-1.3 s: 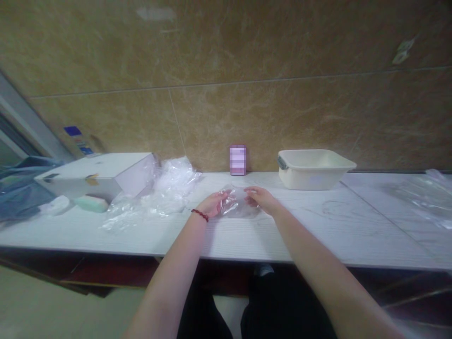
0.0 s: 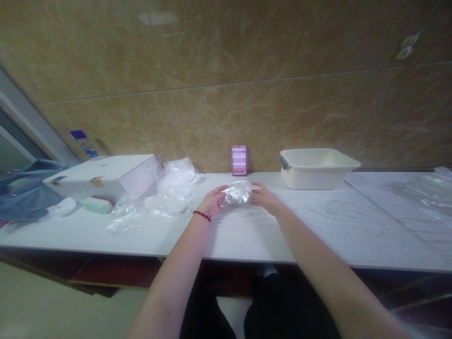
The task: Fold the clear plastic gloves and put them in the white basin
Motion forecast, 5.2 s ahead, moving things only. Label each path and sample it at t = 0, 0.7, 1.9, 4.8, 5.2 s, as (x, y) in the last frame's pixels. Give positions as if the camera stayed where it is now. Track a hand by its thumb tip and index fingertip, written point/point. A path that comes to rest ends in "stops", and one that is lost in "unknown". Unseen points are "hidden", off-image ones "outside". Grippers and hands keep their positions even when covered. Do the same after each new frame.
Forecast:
clear plastic glove: (238, 194) (240, 195) (238, 203) hidden hidden
left hand: (227, 194)/(228, 187) (231, 202)/(230, 189) (232, 206)/(233, 198) unknown
right hand: (249, 194)/(250, 184) (250, 195)/(251, 185) (247, 204)/(248, 195) (269, 204)/(267, 204) (266, 205)/(264, 205)

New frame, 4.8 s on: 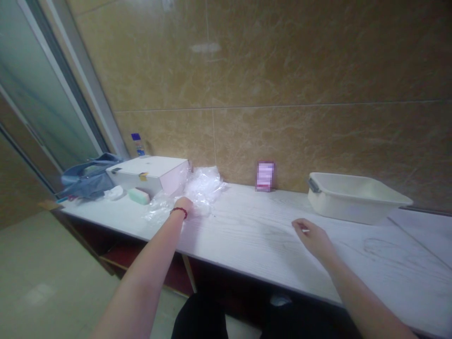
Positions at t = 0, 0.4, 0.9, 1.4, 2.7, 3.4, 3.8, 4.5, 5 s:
clear plastic glove: hidden (191, 201) (189, 191) (193, 194) (190, 199) (214, 199) (234, 202) (264, 202) (271, 196)
right hand: (296, 226)/(293, 226) (293, 227)/(290, 227) (279, 218)/(276, 218) (238, 204)/(235, 201) (210, 211)/(205, 207) (226, 187)/(226, 188) (247, 187)/(249, 187) (274, 176)/(271, 176) (277, 174)/(278, 175)

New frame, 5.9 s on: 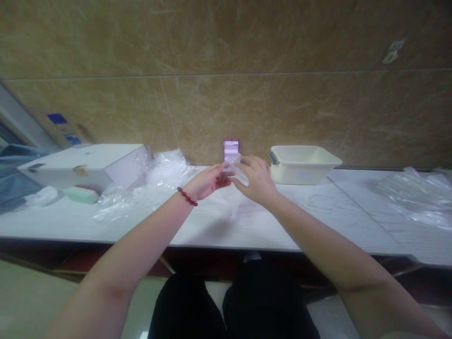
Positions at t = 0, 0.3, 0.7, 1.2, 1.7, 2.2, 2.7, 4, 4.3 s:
clear plastic glove: (234, 186) (236, 186) (234, 187) (228, 185) (231, 191) (230, 172) (227, 174) (227, 190) (230, 190)
left hand: (227, 165)/(233, 166) (222, 166)/(228, 165) (222, 163)/(228, 167) (218, 160)/(222, 164) (216, 164)/(219, 170) (213, 148)/(216, 150) (213, 161)/(216, 162) (241, 215)/(240, 202) (240, 211)/(240, 200)
right hand: (234, 182)/(235, 167) (247, 171)/(247, 171) (250, 180)/(255, 163) (237, 164)/(238, 160) (236, 167)/(235, 168) (238, 150)/(238, 152) (242, 164)/(241, 162) (237, 197)/(231, 191) (243, 186)/(241, 178)

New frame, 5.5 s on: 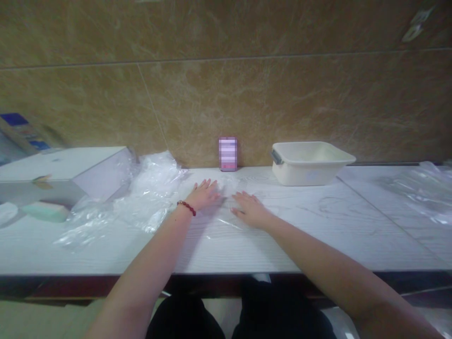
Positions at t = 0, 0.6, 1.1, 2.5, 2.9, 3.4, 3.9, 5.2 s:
clear plastic glove: (226, 202) (236, 205) (238, 205) (237, 205) (238, 204) (237, 204) (231, 204) (218, 200)
left hand: (219, 195)/(217, 183) (220, 226)/(223, 197) (236, 225)/(240, 202) (236, 204)/(237, 202) (235, 205)/(236, 202) (232, 205)/(234, 201) (196, 190)/(190, 189) (210, 195)/(208, 180)
right hand: (235, 207)/(235, 195) (259, 194)/(261, 197) (257, 200)/(257, 188) (255, 205)/(249, 198) (254, 207)/(248, 199) (254, 209)/(247, 199) (253, 209)/(248, 198) (213, 191)/(211, 178)

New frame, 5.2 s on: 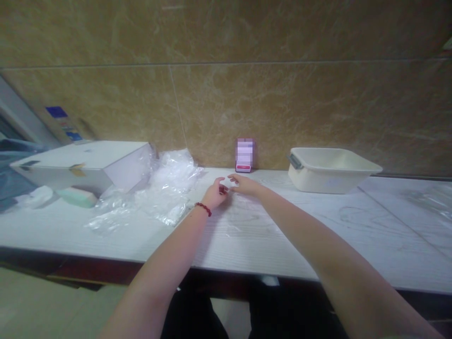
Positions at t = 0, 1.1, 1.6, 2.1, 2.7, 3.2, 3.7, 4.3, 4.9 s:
clear plastic glove: (234, 200) (237, 204) (236, 205) (238, 204) (241, 205) (243, 207) (250, 217) (251, 224) (247, 211)
left hand: (227, 194)/(226, 180) (222, 193)/(224, 191) (225, 195)/(227, 191) (225, 200)/(226, 193) (224, 200)/(225, 191) (223, 193)/(224, 187) (232, 247)/(240, 219) (233, 232)/(242, 230) (232, 201)/(230, 205)
right hand: (231, 190)/(228, 178) (241, 195)/(236, 196) (243, 195)/(236, 196) (246, 191)/(240, 193) (252, 193)/(249, 192) (271, 236)/(265, 235) (282, 247)/(272, 244) (275, 243)/(262, 237) (264, 206)/(265, 210)

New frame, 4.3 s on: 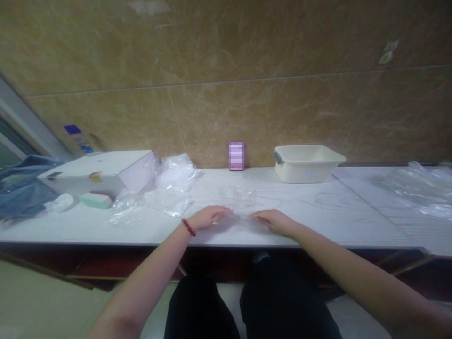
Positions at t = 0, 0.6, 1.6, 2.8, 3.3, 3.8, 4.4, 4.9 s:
clear plastic glove: (240, 209) (239, 201) (237, 197) (240, 198) (234, 196) (232, 199) (230, 196) (228, 196)
left hand: (226, 215)/(234, 214) (226, 194)/(225, 198) (224, 190)/(221, 188) (249, 214)/(248, 202) (248, 215)/(247, 203) (231, 202)/(229, 194) (224, 188)/(217, 182) (222, 193)/(224, 188)
right hand: (259, 221)/(250, 219) (252, 196)/(254, 200) (251, 193)/(251, 191) (256, 194)/(253, 190) (243, 194)/(241, 189) (239, 199)/(240, 190) (237, 198)/(237, 190) (231, 200)/(232, 191)

